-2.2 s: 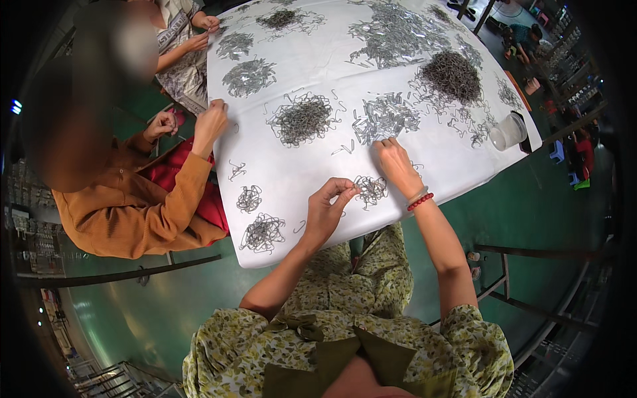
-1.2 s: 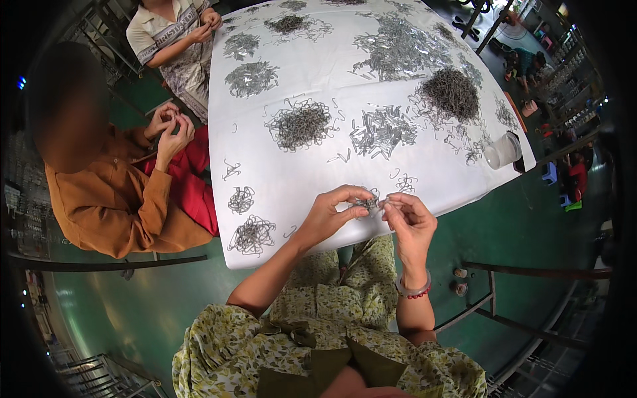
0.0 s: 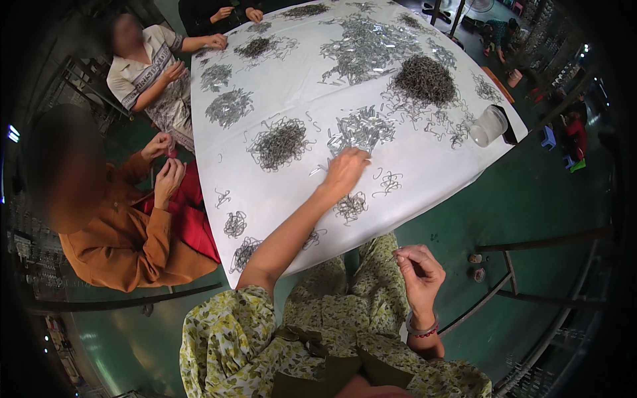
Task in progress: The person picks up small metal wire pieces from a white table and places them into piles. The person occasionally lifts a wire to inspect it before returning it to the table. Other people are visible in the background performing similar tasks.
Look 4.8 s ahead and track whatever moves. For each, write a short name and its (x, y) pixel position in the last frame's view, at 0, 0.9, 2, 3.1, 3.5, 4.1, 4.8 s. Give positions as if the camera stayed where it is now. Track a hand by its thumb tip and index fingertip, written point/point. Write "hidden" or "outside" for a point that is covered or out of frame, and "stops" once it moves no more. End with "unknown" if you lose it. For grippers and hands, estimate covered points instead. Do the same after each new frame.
small metal wire hook: (395, 254) (400, 236) hidden hidden hidden hidden hidden
small clear plastic sleeve: (397, 254) (401, 236) hidden hidden hidden hidden hidden
small metal wire hook: (369, 159) (381, 210) (393, 235) (402, 234) (401, 234) (393, 236) (393, 241)
small clear plastic sleeve: hidden hidden (394, 143) (407, 237) (406, 233) (401, 233) (395, 241)
left hand: (365, 162)/(364, 157) (378, 210)/(378, 205) (384, 235)/(386, 232) (394, 238)/(396, 230) (395, 237)/(395, 229) (341, 173)/(343, 164) (290, 137)/(290, 135)
right hand: (399, 258)/(399, 252) (399, 247)/(402, 235) (402, 151)/(398, 146) (407, 242)/(410, 236) (406, 238)/(408, 230) (401, 235)/(405, 225) (398, 244)/(398, 233)

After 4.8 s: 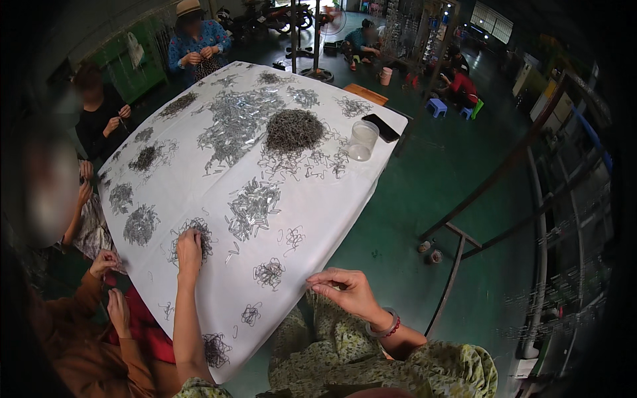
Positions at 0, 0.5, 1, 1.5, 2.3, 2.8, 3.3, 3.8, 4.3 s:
small clear plastic sleeve: hidden hidden hidden (277, 198) (319, 281) (319, 287) (319, 291) (324, 301) hidden
small metal wire hook: hidden hidden hidden hidden hidden hidden hidden (221, 251) (317, 292)
left hand: (198, 234)/(197, 232) (315, 298)/(313, 293) (309, 291)/(306, 286) (310, 299)/(308, 294) (312, 287)/(309, 280) (305, 291)/(302, 278) (214, 240)/(212, 240) (222, 255)/(222, 254) (314, 298)/(310, 292)
right hand: (315, 286)/(309, 277) (323, 292)/(322, 282) (323, 255)/(318, 246) (281, 207)/(276, 206) (321, 284)/(317, 277) (322, 287)/(320, 280) (321, 293)/(319, 287) (325, 302)/(322, 288) (321, 297)/(320, 288)

